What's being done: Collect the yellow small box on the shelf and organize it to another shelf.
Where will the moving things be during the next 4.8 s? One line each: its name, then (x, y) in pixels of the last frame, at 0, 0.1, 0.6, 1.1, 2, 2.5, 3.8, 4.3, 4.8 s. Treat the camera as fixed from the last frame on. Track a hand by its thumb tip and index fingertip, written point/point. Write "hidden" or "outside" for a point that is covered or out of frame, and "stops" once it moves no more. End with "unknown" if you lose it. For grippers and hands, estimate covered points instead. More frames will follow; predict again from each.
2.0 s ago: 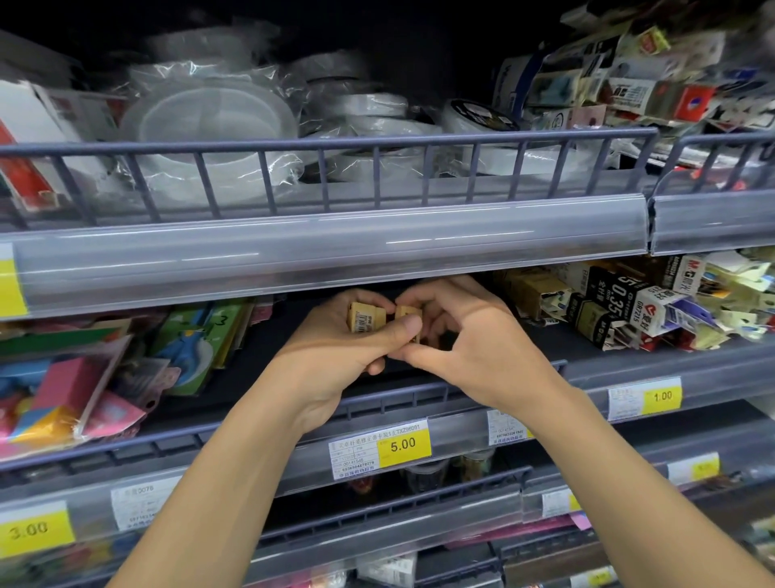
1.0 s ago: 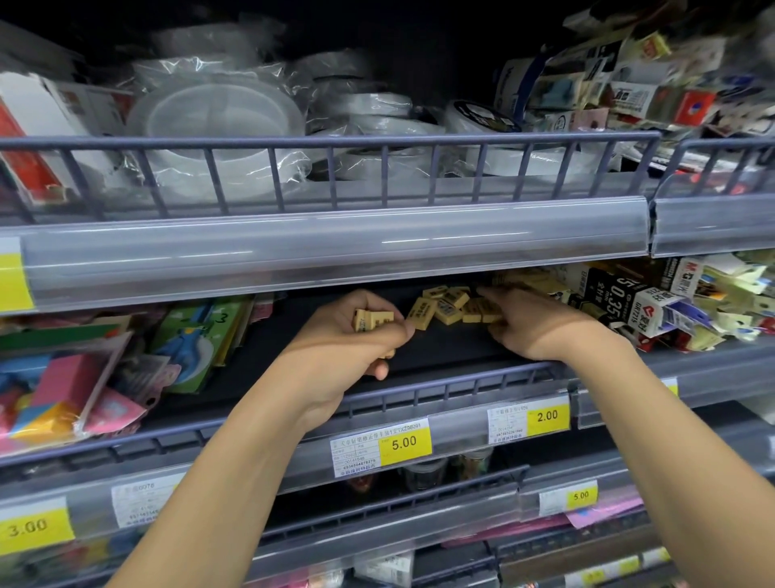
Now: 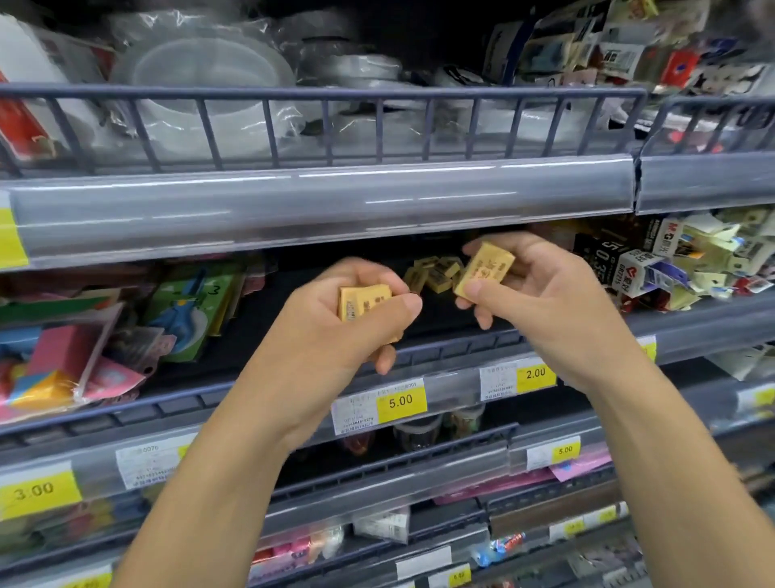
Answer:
bunch of small yellow erasers: (364, 302) (363, 346) outside outside hidden hidden hidden hidden hidden
small yellow eraser: (484, 272) (486, 312) outside outside outside outside outside outside outside
left hand: (413, 303)/(405, 299) (412, 354)/(407, 346) outside outside unknown
right hand: (469, 286)/(466, 254) (470, 328)/(470, 299) outside outside outside outside outside outside outside

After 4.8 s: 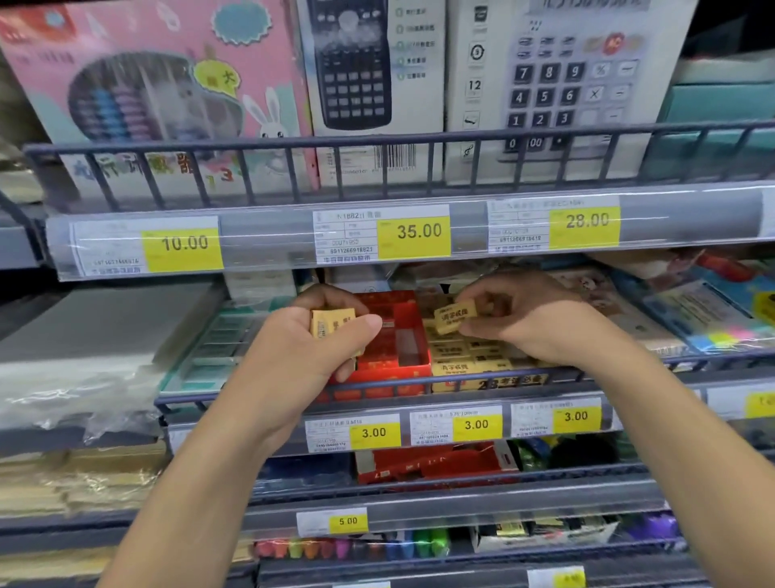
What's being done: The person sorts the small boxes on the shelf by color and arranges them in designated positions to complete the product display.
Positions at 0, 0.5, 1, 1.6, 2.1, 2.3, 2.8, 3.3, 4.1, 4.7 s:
bunch of small yellow erasers: (332, 323) (334, 319) (347, 341) (325, 369) (337, 361) (357, 351) (368, 334) (369, 334) (409, 336) (405, 334)
small yellow eraser: (455, 316) (442, 337) hidden hidden hidden hidden hidden hidden hidden hidden
small yellow eraser: hidden hidden hidden (383, 351) (405, 362) (442, 337) (506, 324) (508, 339) hidden hidden
left hand: (376, 318)/(365, 319) (379, 318)/(369, 317) (406, 336)/(398, 327) (382, 358)/(388, 352) (406, 361)/(399, 358) (410, 337)/(409, 339) (398, 316)/(402, 325) (400, 314)/(403, 321) (446, 302)/(457, 334) (451, 336)/(455, 329)
right hand: (457, 324)/(455, 299) (440, 336)/(446, 318) (360, 384)/(342, 317) (371, 379)/(365, 317) (417, 375)/(402, 337) (458, 351)/(445, 328) (528, 332)/(505, 319) (510, 344)/(497, 325) (464, 353)/(461, 294) (449, 361)/(446, 294)

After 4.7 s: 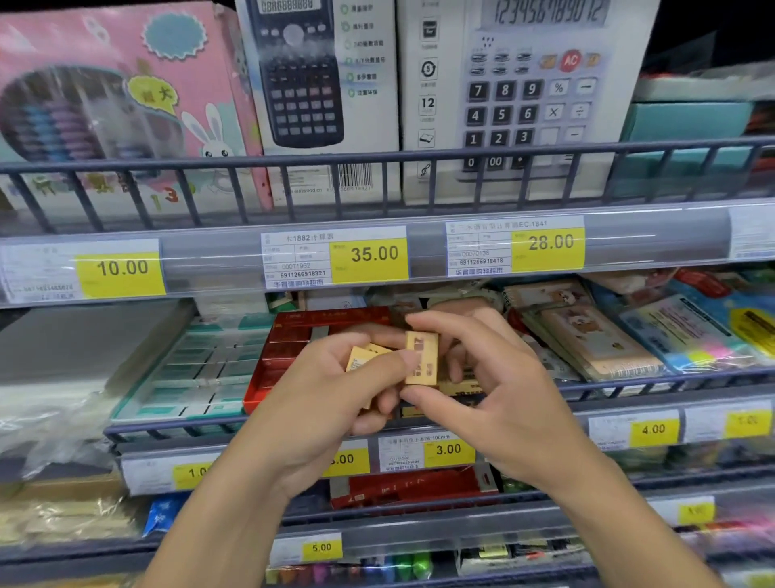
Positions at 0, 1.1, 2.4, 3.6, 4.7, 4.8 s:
bunch of small yellow erasers: (366, 359) (333, 348) (336, 345) (380, 357) (340, 350) (338, 348)
small yellow eraser: (421, 358) (396, 341) (490, 375) hidden hidden hidden
left hand: (413, 362)/(419, 354) (385, 346)/(390, 345) (353, 311)/(351, 323) (391, 314)/(404, 349) (390, 325)/(382, 372) (393, 323)/(381, 370)
right hand: (411, 387)/(408, 317) (407, 368)/(400, 323) (489, 376)/(488, 372) (404, 383)/(399, 318) (429, 328)/(409, 309) (429, 337)/(412, 314)

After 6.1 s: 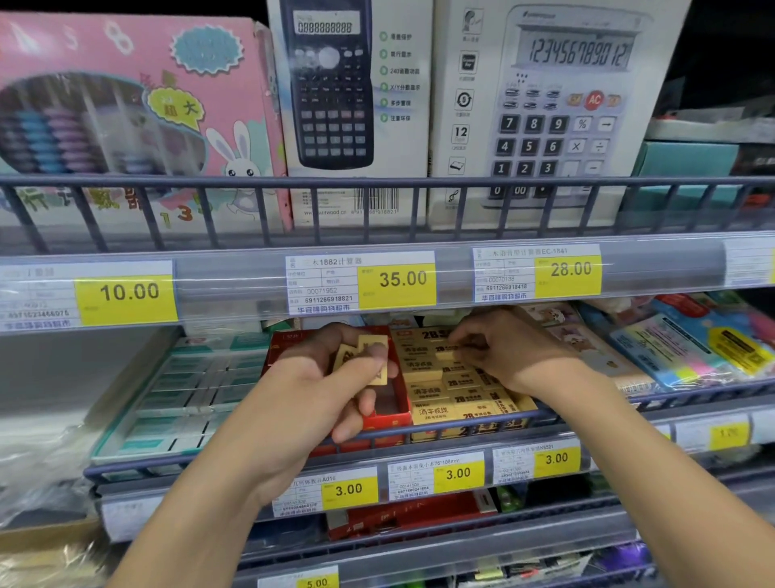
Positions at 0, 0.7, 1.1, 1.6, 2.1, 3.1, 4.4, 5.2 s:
bunch of small yellow erasers: (361, 359) (355, 369) (354, 370) (347, 357) (368, 353) (414, 378) (480, 347) hidden
small yellow eraser: hidden (399, 368) (411, 365) (476, 330) (456, 360) hidden hidden hidden
left hand: (371, 356)/(385, 359) (406, 369)/(401, 364) (399, 369)/(402, 360) (352, 358)/(369, 354) (377, 361)/(389, 346) (397, 369)/(402, 360) (455, 427)/(451, 420) (446, 422)/(451, 399)
right hand: (453, 348)/(445, 341) (394, 399)/(394, 350) (420, 384)/(418, 333) (479, 341)/(483, 322) (453, 359)/(460, 356) (424, 393)/(412, 353) (483, 349)/(481, 336) (476, 349)/(473, 335)

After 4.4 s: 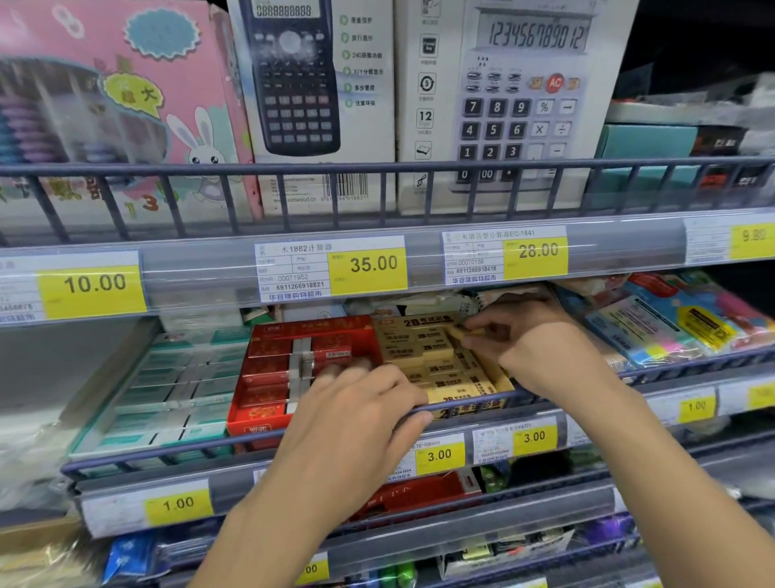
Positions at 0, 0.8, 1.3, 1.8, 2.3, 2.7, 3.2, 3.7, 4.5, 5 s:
left hand: (433, 410)/(431, 403) (424, 404)/(430, 383) (335, 542)/(349, 514) outside outside outside outside outside outside outside
right hand: (462, 334)/(460, 322) (456, 335)/(453, 321) (472, 537)/(461, 521) outside outside outside outside outside outside outside

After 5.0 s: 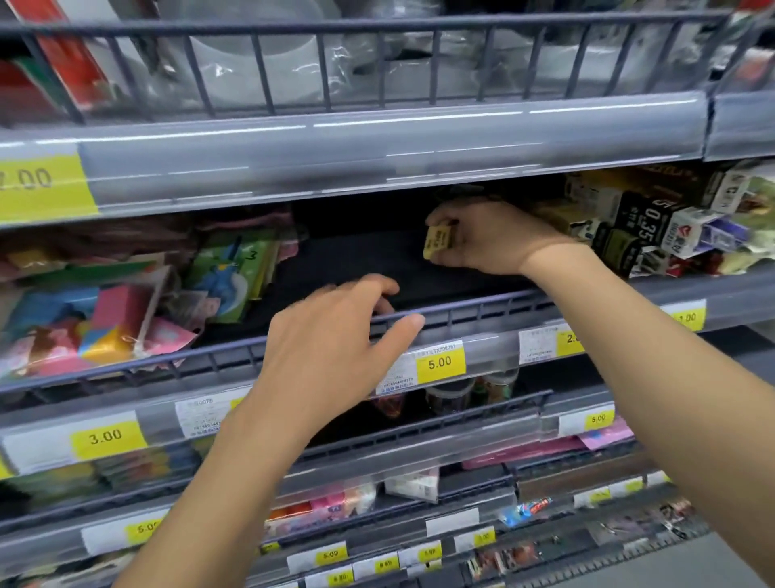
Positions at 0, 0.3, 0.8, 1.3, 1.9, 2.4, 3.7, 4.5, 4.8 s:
small yellow eraser: (437, 240) (417, 240) (384, 243) (386, 249) (389, 253) (384, 254) (382, 253) (376, 250) (377, 247)
small yellow eraser: hidden hidden (467, 244) (464, 250) (408, 251) (397, 253) (390, 253) (384, 249) (384, 247)
small yellow eraser: hidden hidden hidden hidden hidden (479, 236) (398, 250) (392, 247) (394, 244)
small yellow eraser: hidden hidden hidden hidden hidden hidden hidden (488, 256) (431, 254)
left hand: (422, 311)/(401, 291) (438, 229)/(415, 240) (393, 251)/(399, 246) (395, 258)/(405, 241) (427, 252)/(416, 244) (401, 271)/(410, 249) (422, 245)/(414, 237) (415, 247)/(404, 237) (420, 240)/(408, 242)
right hand: (431, 260)/(424, 225) (417, 276)/(406, 216) (478, 243)/(455, 214) (466, 263)/(443, 239) (408, 288)/(392, 232) (479, 244)/(463, 211) (416, 277)/(407, 236) (490, 266)/(480, 239) (437, 280)/(424, 233)

